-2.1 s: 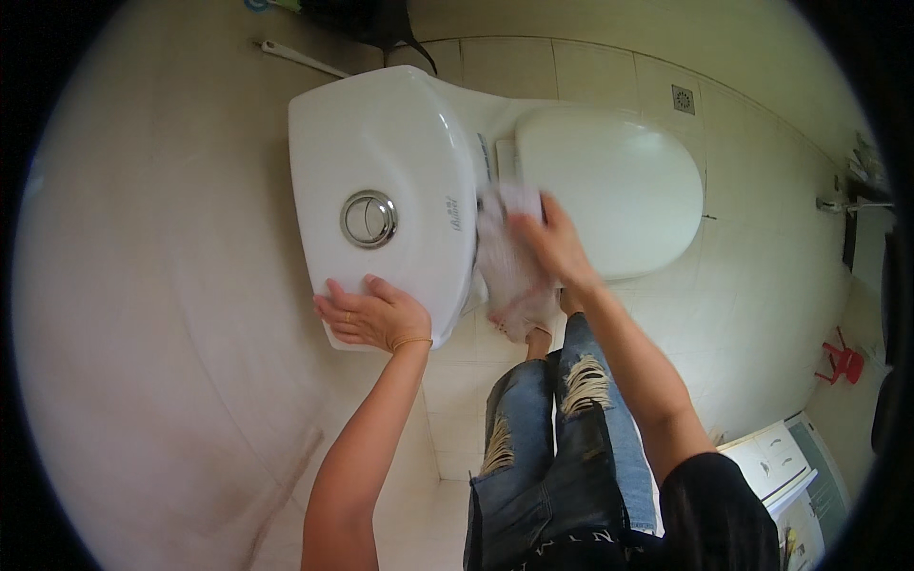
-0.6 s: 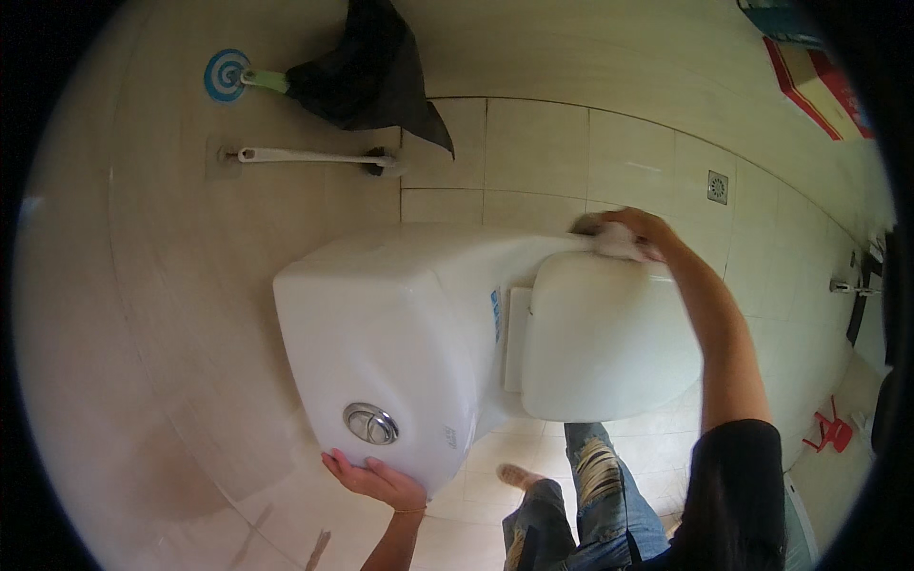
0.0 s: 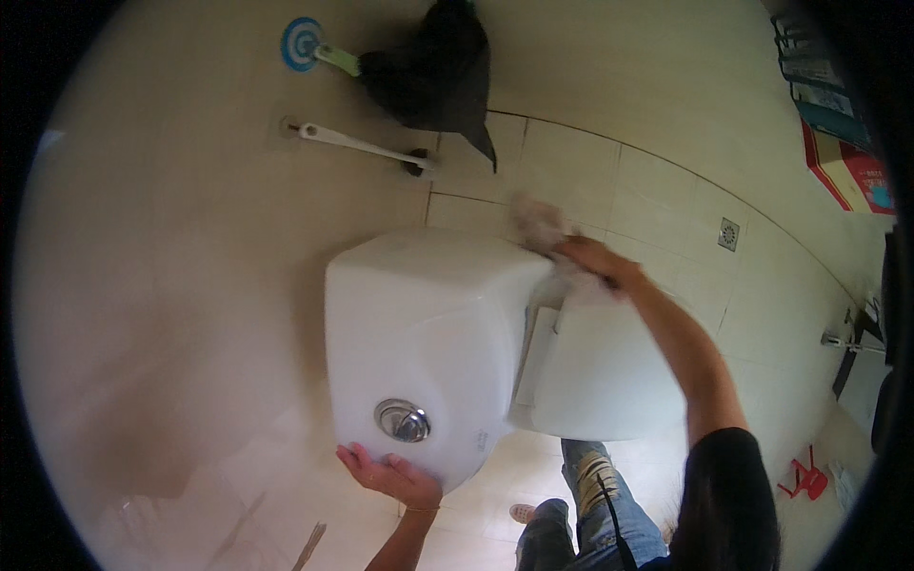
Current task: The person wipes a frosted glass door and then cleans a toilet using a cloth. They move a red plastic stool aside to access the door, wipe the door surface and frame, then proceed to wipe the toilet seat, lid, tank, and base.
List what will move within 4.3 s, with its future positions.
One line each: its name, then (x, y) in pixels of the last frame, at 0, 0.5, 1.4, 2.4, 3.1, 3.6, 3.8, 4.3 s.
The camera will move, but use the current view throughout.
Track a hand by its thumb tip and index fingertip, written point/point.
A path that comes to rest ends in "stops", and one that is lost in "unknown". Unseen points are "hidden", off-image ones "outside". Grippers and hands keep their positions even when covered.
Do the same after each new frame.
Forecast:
pale pink cloth: (560, 246) (397, 222) (394, 404) (433, 391) (450, 412) (498, 371) (580, 378) (644, 471)
left hand: (390, 460)/(354, 448) (397, 445)/(360, 436) (419, 543)/(399, 529) (429, 548)/(415, 539) (458, 543)/(446, 535) (512, 540)/(501, 533) (517, 541)/(506, 535) (525, 535)/(519, 527)
right hand: (561, 248)/(556, 250) (406, 239)/(400, 222) (410, 415)/(392, 404) (427, 388)/(423, 358) (436, 432)/(420, 423) (488, 386)/(477, 381) (564, 396)/(558, 391) (646, 474)/(643, 457)

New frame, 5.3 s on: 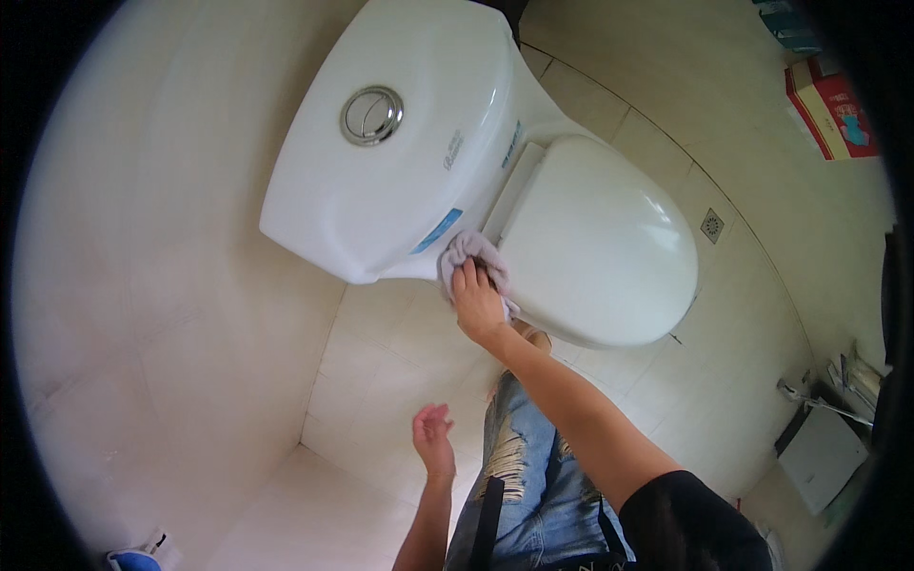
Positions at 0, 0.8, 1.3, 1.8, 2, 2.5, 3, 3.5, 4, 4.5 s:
pale pink cloth: (473, 264) (424, 335) (639, 370) (708, 315) (688, 332) (654, 288) (513, 211) (564, 140) (527, 183) (659, 135)
left hand: (431, 417)/(424, 405) (318, 224)/(276, 220) (590, 334)/(589, 322) (652, 323)/(649, 289) (590, 358)/(600, 326) (689, 320)/(686, 306) (604, 388)/(592, 378) (477, 282)/(430, 247) (374, 209)/(331, 185) (369, 67)/(339, 43)
right hand: (459, 303)/(460, 268) (439, 355)/(417, 317) (699, 358)/(619, 320) (773, 301)/(741, 280) (777, 325)/(752, 300) (670, 301)/(641, 255) (509, 240)/(485, 242) (596, 138)/(576, 134) (542, 220)/(505, 243) (656, 131)/(631, 125)

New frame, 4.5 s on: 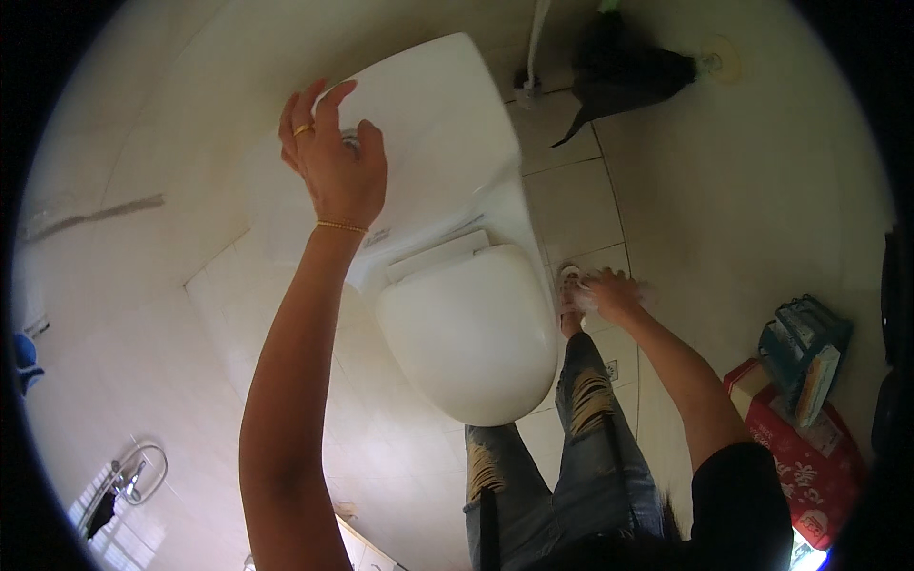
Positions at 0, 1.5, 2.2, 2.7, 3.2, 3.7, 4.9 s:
pale pink cloth: (597, 294) (468, 114) (438, 113) (498, 215) (429, 107) (270, 140) (348, 88)
left hand: (364, 125)/(357, 87) (375, 158)/(339, 120) (373, 179)/(333, 140) (375, 179)/(339, 137) (396, 173)/(361, 137) (401, 175)/(366, 132) (401, 167)/(364, 123)
right hand: (598, 290)/(584, 269) (461, 132)/(461, 102) (450, 102)/(439, 116) (489, 206)/(498, 202) (419, 107)/(421, 110) (272, 142)/(260, 142) (345, 93)/(351, 90)

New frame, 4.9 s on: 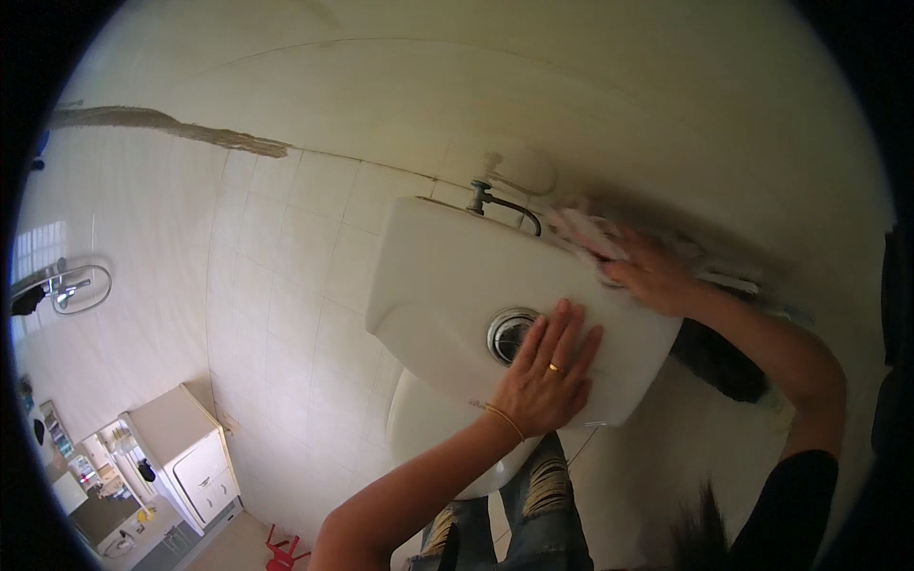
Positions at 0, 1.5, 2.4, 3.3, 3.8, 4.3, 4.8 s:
pale pink cloth: (603, 243) hidden (584, 414) (502, 497) (441, 523) (503, 496) (536, 311)
left hand: (587, 385)/(600, 329) (580, 374)/(594, 320) (450, 374)/(427, 337) (464, 503)/(476, 485) (429, 515)/(457, 505) (441, 440)/(447, 437) (393, 417)/(399, 414)
right hand: (605, 262)/(597, 233) (616, 262)/(621, 264) (623, 440)/(621, 416) (532, 516)/(547, 490) (461, 545)/(467, 513) (500, 509)/(511, 492) (519, 289)/(557, 281)

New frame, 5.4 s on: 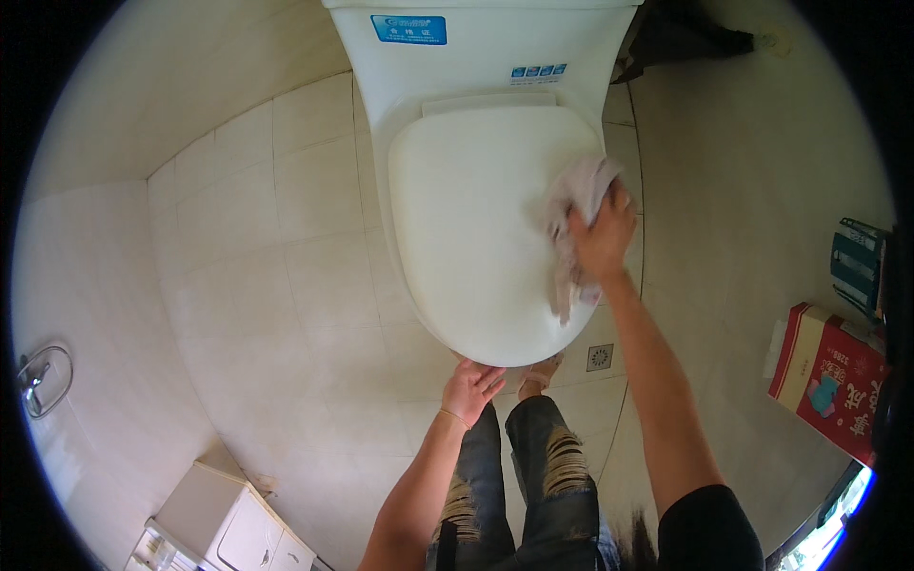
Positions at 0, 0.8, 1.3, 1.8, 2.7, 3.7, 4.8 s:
pale pink cloth: (578, 221) (548, 315) (577, 226) (535, 406) (465, 334) (631, 180) (632, 389)
white toilet lid: (496, 228) (496, 228) (498, 228) (505, 238) (491, 246) outside (525, 31)
white toilet seat ring: hidden hidden hidden hidden hidden (504, 242) (474, 236)
left hand: (478, 370)/(483, 352) (484, 387)/(488, 362) (488, 388)/(489, 364) (489, 401)/(487, 387) (488, 433)/(513, 420) unknown
right hand: (566, 215)/(591, 184) (527, 358)/(518, 339) (559, 217)/(572, 186) (536, 443)/(532, 428) (477, 422)/(464, 398) (655, 154)/(631, 152) (657, 369)/(640, 365)

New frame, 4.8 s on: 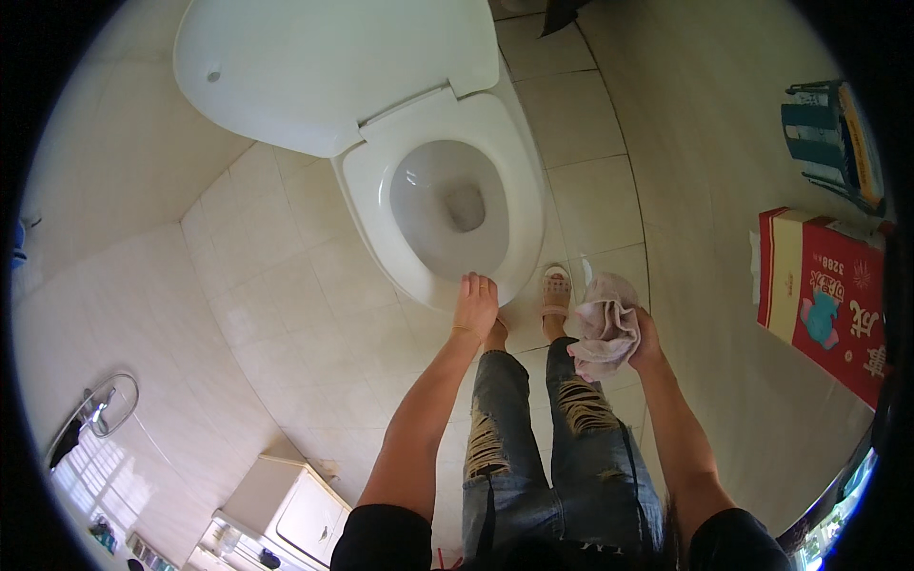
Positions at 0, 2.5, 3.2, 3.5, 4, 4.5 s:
pale pink cloth: (606, 327) (378, 228) (316, 207) (321, 162) (495, 19) (444, 19)
white toilet seat ring: (446, 207) (325, 85) (337, 72) (345, 63) (338, 59) (335, 60)
left hand: (488, 295)/(485, 280) outside outside outside outside outside
right hand: (629, 304)/(611, 301) (369, 249)/(357, 235) (304, 208)/(311, 177) (321, 195)/(317, 165) (471, 63)/(500, 26) (393, 67)/(415, 17)

